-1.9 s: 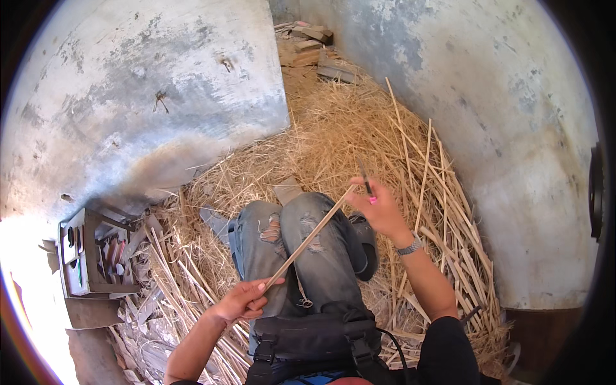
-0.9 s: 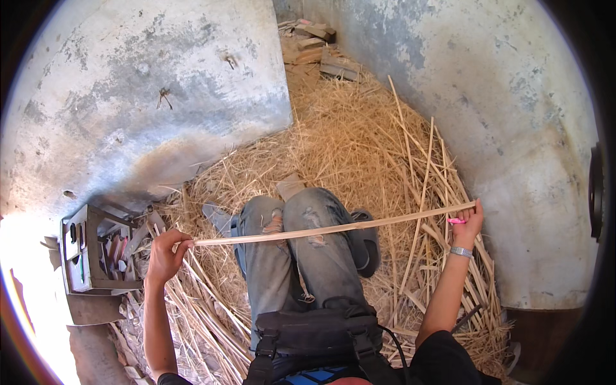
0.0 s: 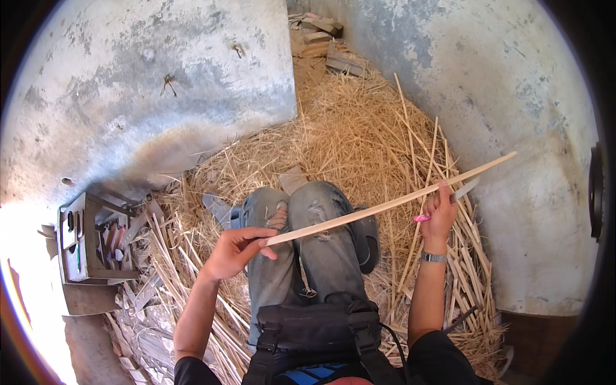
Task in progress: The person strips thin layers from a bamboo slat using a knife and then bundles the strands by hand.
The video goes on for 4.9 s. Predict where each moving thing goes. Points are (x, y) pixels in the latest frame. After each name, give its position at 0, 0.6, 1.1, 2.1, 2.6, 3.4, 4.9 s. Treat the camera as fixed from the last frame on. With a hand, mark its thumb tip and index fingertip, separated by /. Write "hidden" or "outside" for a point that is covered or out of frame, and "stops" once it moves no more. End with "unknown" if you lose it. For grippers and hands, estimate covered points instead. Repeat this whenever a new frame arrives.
long bamboo slat: hidden hidden hidden (269, 161) (308, 194) (303, 197) (210, 156)
small pink-handled knife: (447, 200) (430, 249) (423, 241) (390, 210) (373, 164) (385, 177) (378, 269)
left hand: (265, 243)/(274, 235) (203, 277)/(188, 271) (238, 305)/(228, 303) (237, 224)/(236, 216) (271, 224)/(267, 212) (267, 225)/(246, 190) (193, 223)/(187, 205)
right hand: (445, 182)/(437, 182) (457, 245)/(450, 248) (398, 228)/(398, 225) (383, 201)/(380, 197) (345, 162)/(343, 160) (377, 157)/(371, 174) (425, 309)/(436, 318)

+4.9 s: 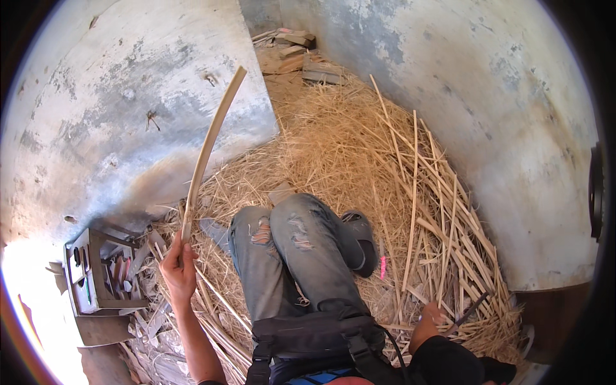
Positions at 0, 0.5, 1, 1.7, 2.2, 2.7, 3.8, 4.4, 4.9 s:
long bamboo slat: (195, 183) (162, 152) (225, 69) (245, 101) (255, 106) (257, 106) (247, 91) (254, 99) (233, 89)
long dark machete: (469, 312) (481, 311) (504, 295) (399, 41) (353, 29) (274, 53) (397, 41) (342, 33) (361, 25)
left hand: (187, 246)/(181, 230) (163, 229)/(155, 213) (235, 105)/(237, 98) (259, 141)/(261, 136) (272, 142)/(274, 134) (278, 139)/(274, 129) (263, 133)/(262, 125) (262, 149)/(260, 142) (249, 148)/(245, 142)
right hand: (436, 303)/(448, 311) (449, 324)/(450, 331) (471, 298)/(477, 299) (415, 145)/(433, 55) (358, 142)/(352, 33) (311, 177)/(283, 85) (394, 257)/(369, 7) (424, 171)/(393, 32) (413, 225)/(406, 62)

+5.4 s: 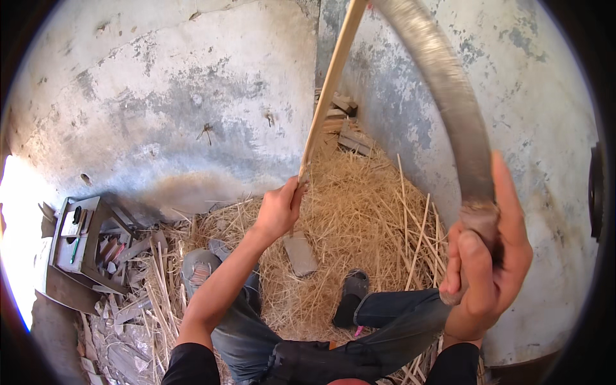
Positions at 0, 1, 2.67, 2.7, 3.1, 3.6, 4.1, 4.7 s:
long bamboo slat: (317, 125) (305, 145) (316, 148) (315, 147) (319, 158) (322, 156) (313, 158) (313, 159)
long dark machete: (464, 125) (359, 125) (341, 168) (339, 167) (336, 181) (341, 184) (330, 187) (324, 194)
left hand: (301, 192)/(300, 187) (295, 195)/(296, 191) (306, 200)/(302, 201) (305, 201)/(301, 202) (307, 204)/(302, 205) (307, 206)/(301, 208) (306, 203)/(299, 206) (305, 200)/(300, 199)
right hand: (452, 233)/(462, 164) (391, 220)/(403, 176) (365, 246)/(369, 234) (366, 245)/(369, 235) (350, 251)/(358, 244) (368, 257)/(369, 255) (344, 256)/(345, 255) (337, 259)/(346, 259)

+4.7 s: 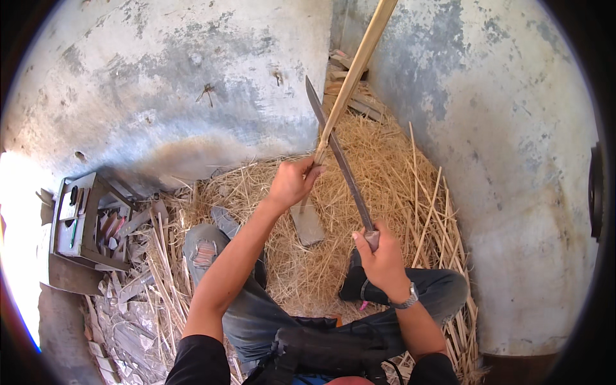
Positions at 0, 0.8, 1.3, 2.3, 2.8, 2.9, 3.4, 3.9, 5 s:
long bamboo slat: (330, 123) (324, 101) (305, 99) (306, 107) (312, 107) (304, 106) (300, 97) (292, 78) (289, 82)
long dark machete: (343, 164) (345, 189) (325, 186) (313, 203) (314, 211) (314, 209) (318, 200) (308, 219) (308, 223)
left hand: (319, 168)/(314, 167) (325, 110)/(321, 105) (310, 96)/(305, 95) (310, 95)/(304, 95) (314, 98)/(307, 95) (311, 98)/(305, 95) (332, 76)/(320, 68) (297, 66)/(302, 79) (293, 71)/(299, 81)
right hand: (355, 238)/(364, 238) (348, 232)/(348, 242) (326, 223)/(330, 234) (317, 237)/(323, 238) (317, 241)/(322, 243) (315, 243)/(319, 248) (324, 240)/(331, 247) (308, 248)/(313, 252) (316, 249)/(317, 265)

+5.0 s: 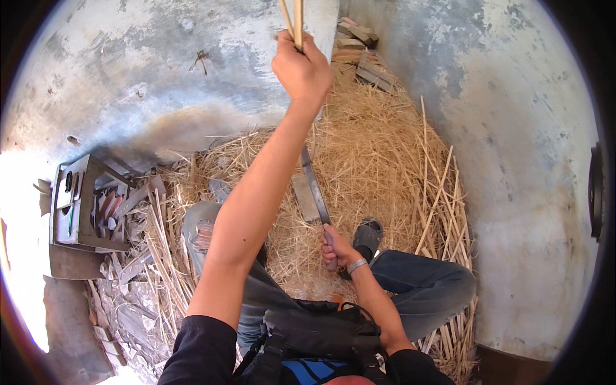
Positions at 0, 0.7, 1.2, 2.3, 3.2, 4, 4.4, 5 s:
long bamboo slat: (298, 40) (303, 40) (254, 43) (160, 117) (237, 132) (270, 142) (231, 138) (406, 38)
thin bamboo strip: hidden hidden hidden hidden hidden (178, 92) (437, 109) (369, 105)
long dark machete: (317, 197) (316, 197) (311, 209) hidden (499, 256) hidden hidden (464, 285)
left hand: (304, 28)/(311, 40) (309, 34)/(310, 38) (256, 31)/(265, 39) (86, 113)/(95, 100) (147, 117)/(155, 110) (194, 87)/(210, 87) (94, 102)/(135, 58) (388, 77)/(381, 64)
right hand: (325, 227)/(324, 243) (321, 227)/(322, 242) (314, 238)/(318, 255) (365, 218)/(359, 228) (490, 275)/(493, 279) (392, 216)/(392, 196) (440, 178)/(433, 169) (368, 142)/(350, 126)

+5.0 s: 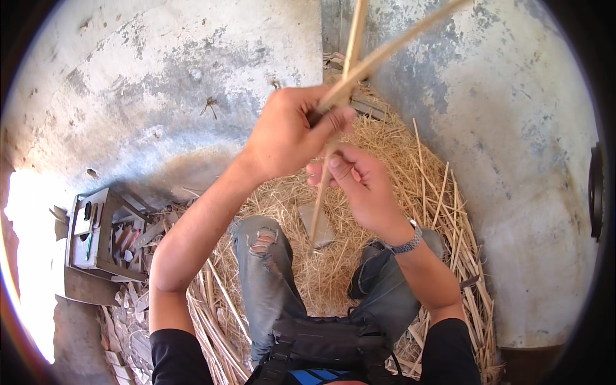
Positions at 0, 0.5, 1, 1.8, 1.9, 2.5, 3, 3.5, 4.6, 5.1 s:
long bamboo slat: (351, 79) (143, 115) (208, 268) (218, 293) (216, 295) (223, 298) (179, 216) (300, 219) (313, 199) (308, 208)
thin bamboo strip: (334, 135) (130, 127) hidden hidden hidden hidden hidden hidden hidden hidden
small pink-handled knife: hidden hidden hidden hidden hidden hidden (478, 242) (361, 108) (321, 172) (402, 121)
long dark machete: (469, 282) (469, 282) (469, 282) (461, 351) (454, 355) hidden hidden hidden hidden hidden
left hand: (341, 112)/(338, 103) (139, 99)/(144, 102) (211, 283)/(212, 289) (220, 300)/(217, 303) (224, 300)/(221, 302) (228, 302)/(224, 298) (183, 233)/(179, 220) (315, 183)/(340, 201) (309, 205)/(316, 191) (302, 221)/(315, 205)
right hand: (336, 161)/(323, 152) (422, 260)/(426, 260) (417, 298)/(420, 302) (439, 343)/(437, 350) (439, 344)/(439, 352) (383, 292)/(386, 290) (468, 244)/(469, 239) (333, 147)/(351, 153) (329, 194)/(349, 203) (408, 129)/(418, 155)

